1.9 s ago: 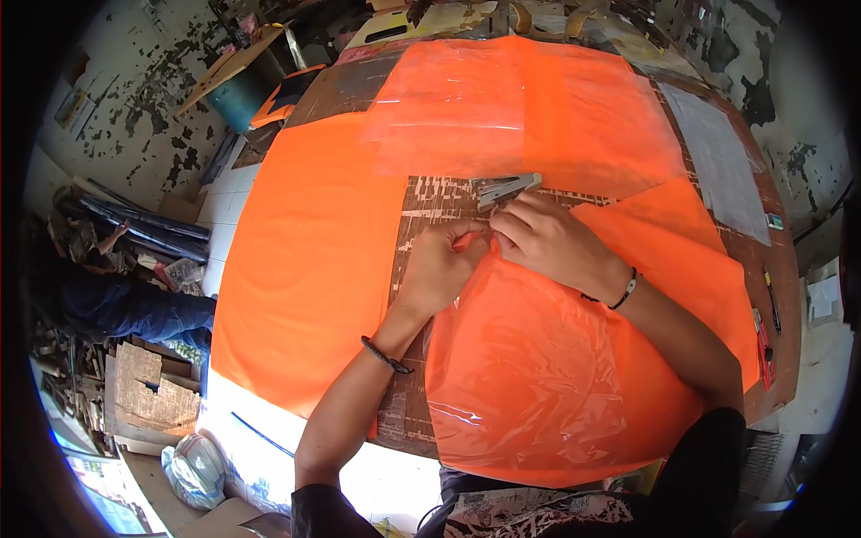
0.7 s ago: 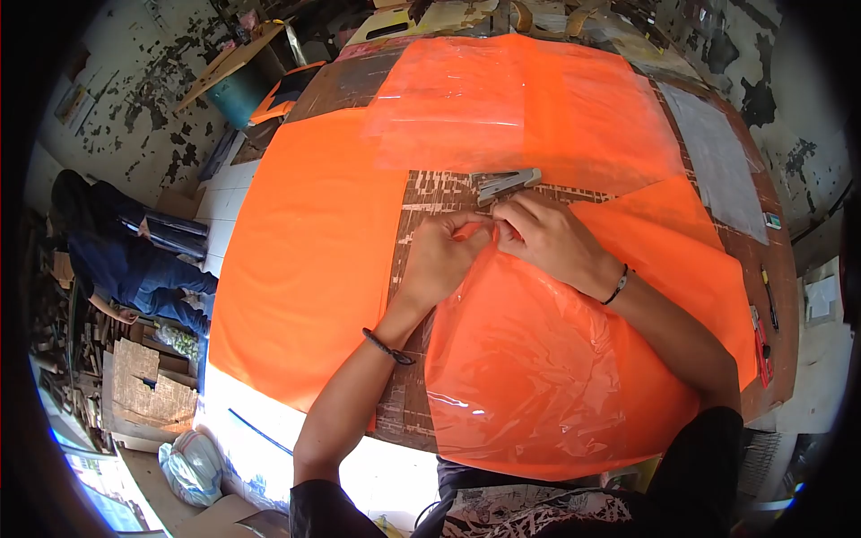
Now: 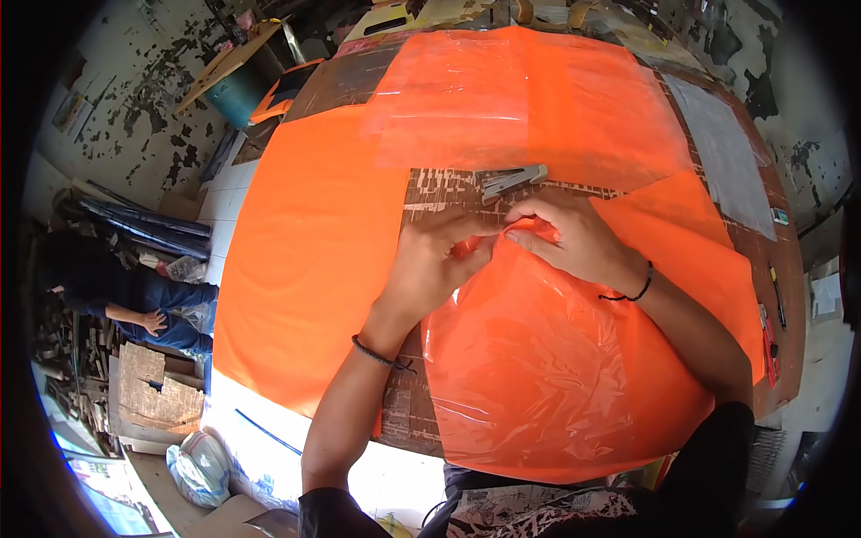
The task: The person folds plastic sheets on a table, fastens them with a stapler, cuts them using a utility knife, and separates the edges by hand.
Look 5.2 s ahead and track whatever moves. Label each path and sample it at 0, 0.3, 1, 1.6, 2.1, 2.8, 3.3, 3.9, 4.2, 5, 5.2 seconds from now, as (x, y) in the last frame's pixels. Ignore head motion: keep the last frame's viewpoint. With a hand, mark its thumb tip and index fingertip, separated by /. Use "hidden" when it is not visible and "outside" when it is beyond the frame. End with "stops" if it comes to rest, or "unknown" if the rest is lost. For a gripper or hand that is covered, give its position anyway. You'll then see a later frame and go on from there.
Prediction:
orange sheet with clear plastic overlay: (573, 352) (576, 345) (605, 359) (636, 335) (624, 338) (623, 371) (615, 367) (636, 377) (630, 366) (605, 356) (604, 358)
red utility knife: (768, 346) (768, 346) (768, 346) (771, 351) (774, 356) (649, 245) (562, 272) (575, 271) (609, 236) (608, 348) (606, 347)
gray metal stapler: (514, 179) (514, 179) (514, 179) (514, 179) (514, 184) (542, 207) stops
left hand: (488, 238)/(497, 221) (493, 248)/(486, 247) (539, 253)/(514, 286) (496, 211)/(497, 232) (527, 248)/(505, 215) (514, 299)/(534, 292) (506, 299)/(518, 291) (528, 266)/(573, 280) (560, 269)/(571, 275) (563, 295)/(573, 299) (564, 297)/(574, 301)
right hand: (514, 234)/(519, 219) (524, 246)/(530, 240) (523, 237)/(540, 232) (784, 234)/(772, 213) (766, 351)/(773, 337) (640, 283)/(643, 252) (572, 296)/(580, 265) (582, 288)/(595, 258) (620, 265)/(623, 234) (599, 319)/(584, 316) (597, 318)/(582, 317)

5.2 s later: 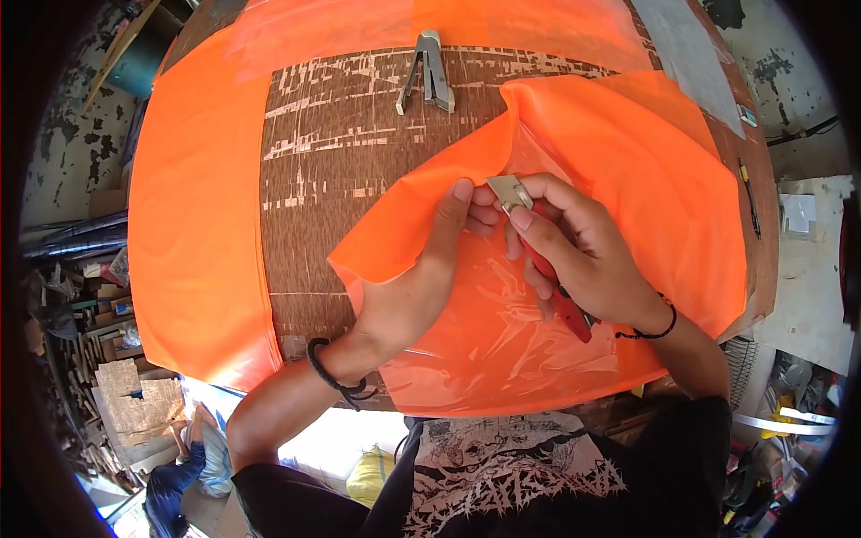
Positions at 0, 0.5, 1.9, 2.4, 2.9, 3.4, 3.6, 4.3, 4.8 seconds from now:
orange sheet with clear plastic overlay: (538, 269) (532, 269) (521, 265) (521, 264) (519, 265) stops

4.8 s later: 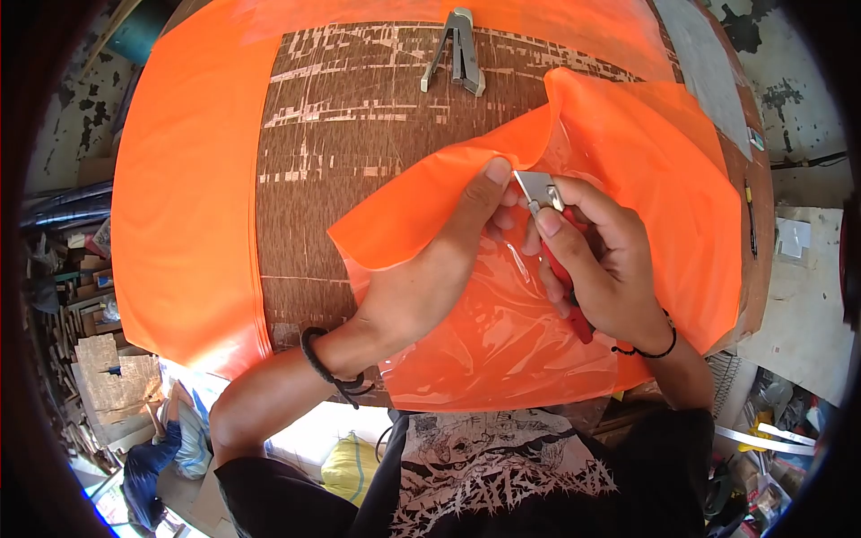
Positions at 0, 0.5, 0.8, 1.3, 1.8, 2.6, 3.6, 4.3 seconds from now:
orange sheet with clear plastic overlay: (538, 265) (541, 265) (539, 266) (535, 265) (536, 265) (538, 264) (542, 267) (561, 268)
red utility knife: (554, 253) (559, 252) (557, 257) (554, 255) (552, 256) (571, 221) (578, 236) (601, 106)
left hand: (493, 165)/(510, 186) (494, 168)/(511, 186) (497, 162)/(512, 186) (496, 164)/(513, 181) (499, 167)/(513, 182) (493, 165)/(507, 183) (490, 151)/(511, 187) (434, 129)/(402, 80)
right hand: (545, 214)/(521, 190) (553, 211)/(525, 192) (549, 203)/(511, 193) (549, 203)/(513, 190) (547, 205)/(513, 190) (542, 214)/(525, 185) (551, 228)/(543, 188) (593, 121)/(597, 105)

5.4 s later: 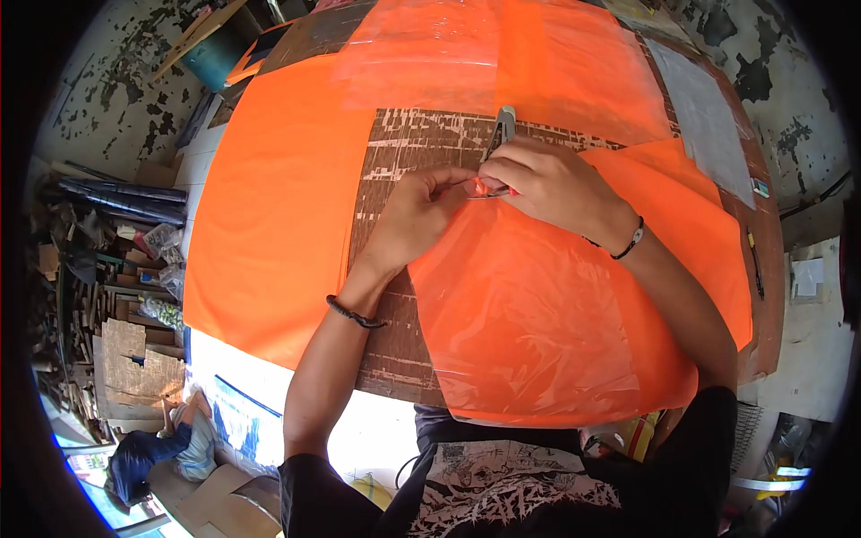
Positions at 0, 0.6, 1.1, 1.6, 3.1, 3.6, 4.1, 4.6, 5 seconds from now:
orange sheet with clear plastic overlay: (572, 289) (564, 289) (561, 294) (557, 300) (544, 301) stops
red utility knife: (503, 191) (508, 182) (502, 183) (502, 194) (498, 175) (513, 133) (505, 170) (540, 103) (517, 169)
right hand: (493, 189)/(496, 176) (495, 186)/(491, 171) (492, 185)/(495, 169) (493, 185)/(486, 166) (497, 177)/(498, 163) (492, 150)/(522, 144) (495, 178)/(493, 167) (498, 126)/(506, 119) (498, 181)/(487, 162)

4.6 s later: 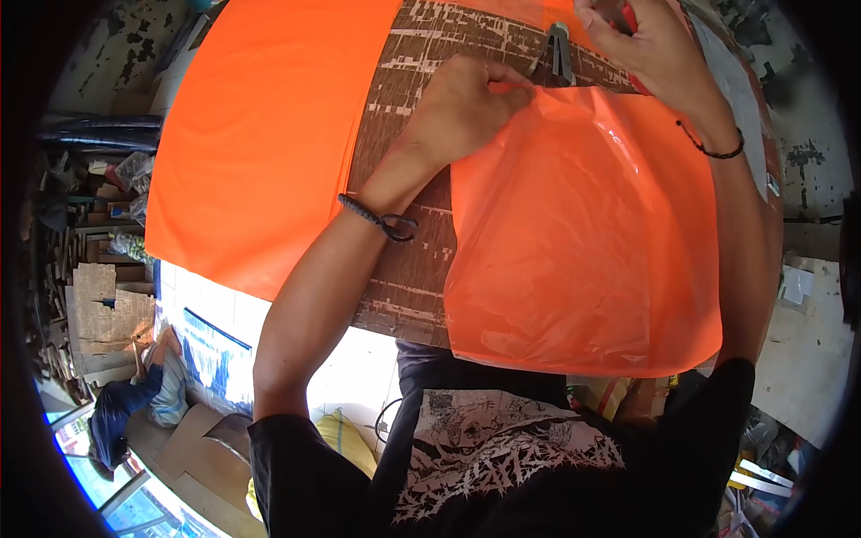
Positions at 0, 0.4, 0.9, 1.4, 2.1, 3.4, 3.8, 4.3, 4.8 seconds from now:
red utility knife: (627, 22) (574, 85) (562, 92) (575, 77) (557, 84) (552, 94) (564, 90) (588, 81) (550, 95)
left hand: (531, 93)/(520, 90) (539, 95)/(526, 101) (518, 92)/(519, 91) (530, 85)/(521, 92) (526, 90)/(523, 99) (516, 82)/(523, 95) (523, 94)/(522, 105) (523, 86)/(527, 93) (522, 84)/(528, 92)
right hand: (574, 29)/(582, 26) (551, 92)/(539, 70) (544, 95)/(539, 75) (550, 83)/(542, 71) (551, 93)/(539, 77) (551, 92)/(543, 77) (544, 93)/(537, 84) (561, 81)/(551, 70) (552, 92)/(553, 82)

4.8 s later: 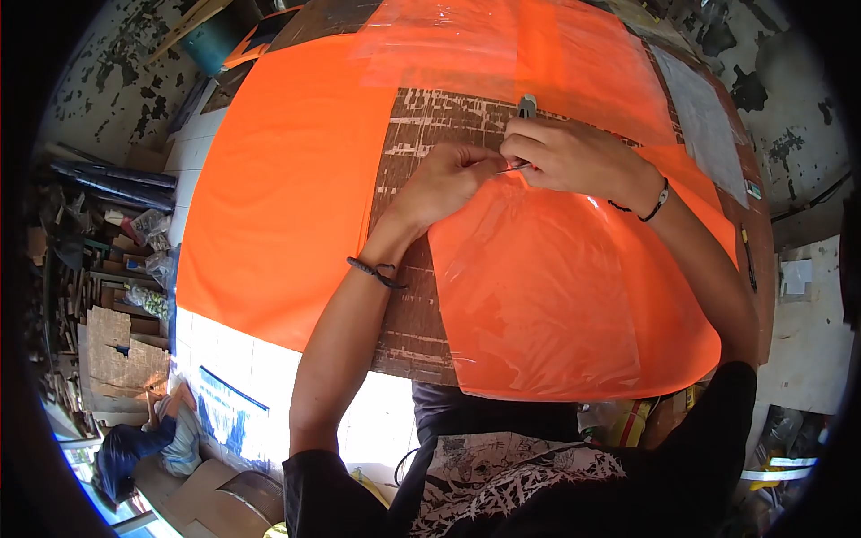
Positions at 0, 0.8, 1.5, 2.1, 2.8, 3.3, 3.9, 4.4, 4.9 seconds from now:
orange sheet with clear plastic overlay: (579, 277) (576, 275) (587, 271) (609, 250) (618, 280) (619, 296) (625, 293) (635, 288) (624, 294)
red utility knife: (522, 165) (558, 108) (681, 457) (634, 430) (646, 412) (648, 436) (621, 404) (687, 426) (633, 397)
left hand: (498, 160)/(505, 165) (506, 166)/(506, 168) (502, 160)/(500, 158) (580, 74)/(578, 79) (543, 467)/(546, 448) (554, 393)/(564, 404) (561, 389)/(583, 376) (618, 366)/(619, 360) (614, 367)/(620, 359)
right hand: (524, 162)/(523, 153) (545, 107)/(547, 101) (668, 445)/(670, 438) (643, 394)/(650, 399) (649, 383)/(655, 384) (614, 422)/(632, 415) (608, 398)/(617, 387) (707, 414)/(702, 393) (636, 386)/(645, 372)

